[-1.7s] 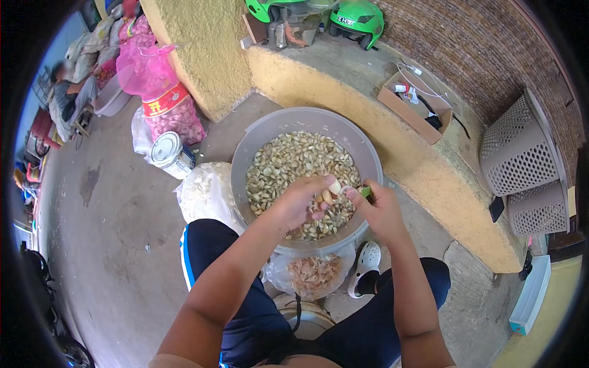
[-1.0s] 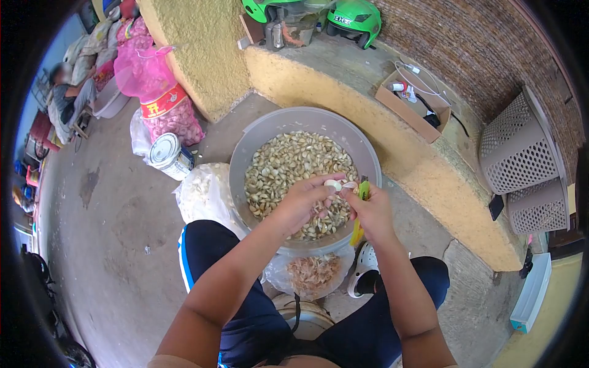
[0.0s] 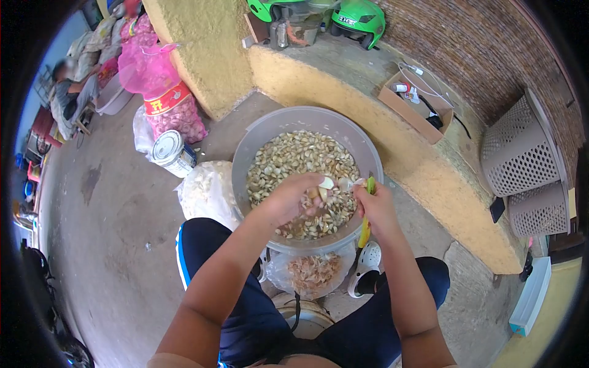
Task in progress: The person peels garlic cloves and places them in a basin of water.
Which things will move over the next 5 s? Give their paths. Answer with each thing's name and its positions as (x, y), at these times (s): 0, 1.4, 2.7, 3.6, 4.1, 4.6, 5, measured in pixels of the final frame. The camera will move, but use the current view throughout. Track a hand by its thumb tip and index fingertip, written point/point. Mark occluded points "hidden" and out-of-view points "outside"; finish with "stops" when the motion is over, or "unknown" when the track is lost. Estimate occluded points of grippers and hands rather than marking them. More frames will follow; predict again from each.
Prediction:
yellow-green utility knife: (368, 208) (316, 255) (369, 208) (374, 193) (374, 196) (373, 193) (367, 197)
garlic clove: (327, 183) (258, 209) hidden hidden hidden hidden hidden
garlic clove: hidden hidden (347, 184) (360, 188) (358, 191) (358, 185) (354, 191)
left hand: (322, 180)/(331, 184) (254, 209)/(265, 204) (338, 188)/(345, 185) (356, 192)/(356, 191) (356, 197)/(354, 197) (355, 191)/(354, 191) (353, 198)/(348, 197)
right hand: (353, 188)/(353, 194) (328, 258)/(328, 255) (345, 204)/(357, 203) (353, 194)/(365, 200) (353, 199)/(371, 201) (356, 191)/(366, 198) (351, 197)/(367, 201)

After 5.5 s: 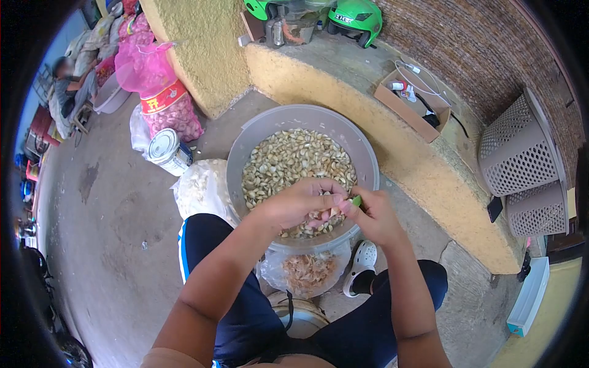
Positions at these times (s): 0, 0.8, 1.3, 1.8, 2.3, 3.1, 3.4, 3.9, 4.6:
yellow-green utility knife: (356, 201) (356, 200) (353, 201) (366, 213) (364, 208) (366, 205) (333, 225) (312, 260) (307, 263)
garlic clove: (336, 210) (337, 190) (337, 180) (345, 182) (337, 181) (319, 194) (269, 179) hidden hidden
left hand: (341, 198)/(343, 201) (338, 191)/(343, 192) (330, 174)/(334, 173) (340, 182)/(342, 176) (339, 179)/(337, 176) (328, 200)/(334, 187) (267, 192)/(267, 185) (194, 221)/(192, 218) (228, 204)/(235, 198)
right hand: (341, 206)/(352, 207) (341, 202)/(358, 202) (337, 204)/(349, 199) (352, 186)/(345, 187) (343, 192)/(345, 192) (351, 187)/(352, 189) (328, 232)/(335, 225) (321, 264)/(318, 259) (315, 266)/(316, 262)

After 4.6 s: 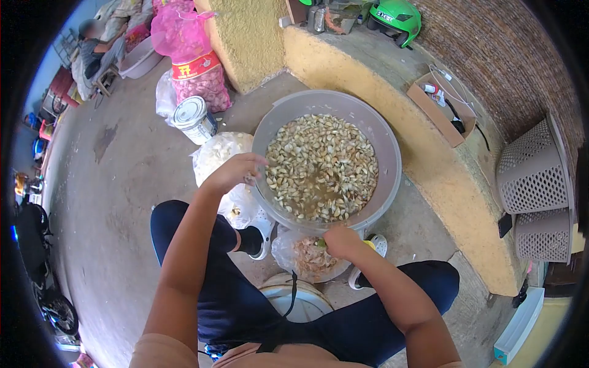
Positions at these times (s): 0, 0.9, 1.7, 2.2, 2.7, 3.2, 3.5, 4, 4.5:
yellow-green utility knife: (324, 243) (390, 189) (394, 190) (391, 187) (384, 182) (395, 181) (393, 185) (386, 182) (401, 188)
garlic clove: hidden (376, 186) (382, 182) (377, 179) (377, 162) (380, 171) (380, 173) (372, 164) (382, 171)
left hand: (257, 169)/(264, 166) (379, 172)/(378, 175) (389, 168)/(388, 173) (384, 164)/(382, 170) (371, 151)/(375, 157) (380, 156)/(377, 164) (378, 156)/(375, 167) (368, 150)/(369, 162) (376, 155)/(375, 171)
right hand: (332, 247)/(333, 243) (364, 197)/(377, 191) (372, 189)/(377, 189) (372, 182)/(385, 188) (365, 182)/(383, 186) (378, 181)/(391, 185) (377, 185)/(388, 186) (372, 184)/(380, 178) (383, 180)/(384, 173)

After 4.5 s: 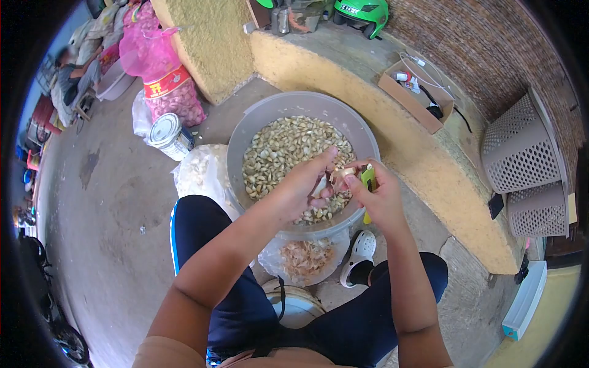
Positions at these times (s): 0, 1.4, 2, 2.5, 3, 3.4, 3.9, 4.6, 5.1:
yellow-green utility knife: (368, 188) (367, 201) (362, 204) (364, 207) (366, 207) (368, 207) (371, 201) (342, 196) (290, 197)
garlic clove: (346, 172) (358, 166) (346, 173) (345, 184) (346, 189) (349, 189) (351, 178) (327, 185) hidden
left hand: (337, 156)/(339, 173) (347, 173)/(344, 171) (339, 181)/(335, 178) (339, 188)/(336, 185) (326, 178)/(322, 176) (320, 173)/(320, 169) (313, 199)/(312, 195) (302, 245)/(301, 246) (294, 258)/(296, 251)
right hand: (347, 182)/(349, 173) (369, 165)/(356, 164) (353, 168)/(348, 166) (349, 178)/(336, 172) (348, 187)/(332, 173) (352, 191)/(335, 175) (352, 180)/(340, 172) (328, 196)/(331, 192) (282, 217)/(284, 209)

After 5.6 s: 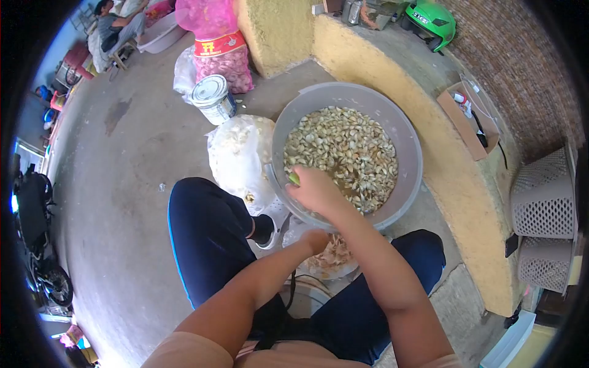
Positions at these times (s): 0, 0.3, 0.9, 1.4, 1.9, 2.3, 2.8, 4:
yellow-green utility knife: (294, 178) (333, 182) (402, 222) (416, 214) (412, 198) (408, 195) (407, 197) (402, 195)
garlic clove: hidden hidden (373, 206) (393, 182) (396, 193) (394, 189) (394, 193) (393, 187)
left hand: (321, 246)/(323, 241) (333, 252)/(331, 244) (372, 218)/(378, 205) (394, 175)/(392, 164) (401, 181)/(399, 177) (397, 178)/(394, 174) (398, 180)/(396, 175) (394, 175)/(391, 169)
right hand: (289, 187)/(295, 177) (327, 190)/(333, 182) (391, 206)/(393, 202) (400, 208)/(406, 208) (387, 206)/(399, 196) (384, 200)/(404, 199) (383, 201)/(405, 197) (383, 193)/(406, 198)

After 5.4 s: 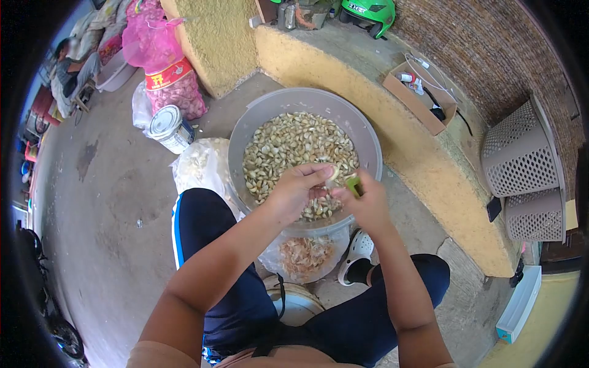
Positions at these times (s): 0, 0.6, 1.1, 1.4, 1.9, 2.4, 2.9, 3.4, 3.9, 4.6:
yellow-green utility knife: (354, 186) (360, 204) (356, 204) (356, 201) (377, 193) (369, 199) (314, 247) (205, 202) (303, 231) (362, 204)
garlic clove: (332, 172) (339, 185) (341, 178) (341, 176) (368, 164) (353, 176) hidden hidden hidden hidden
left hand: (328, 169)/(334, 170) (335, 176)/(335, 176) (330, 169)/(335, 171) (329, 167)/(333, 168) (331, 218)/(333, 215) (304, 239)/(306, 239) (313, 212)/(313, 209) (303, 210)/(304, 207) (293, 188)/(295, 185) (318, 203)/(319, 199)
right hand: (335, 188)/(348, 185) (344, 183)/(341, 180) (346, 181)/(343, 174) (345, 180)/(346, 170) (372, 166)/(370, 160) (356, 178)/(355, 174) (289, 211)/(295, 210) (209, 208)/(214, 204) (304, 236)/(304, 224) (367, 212)/(368, 205)

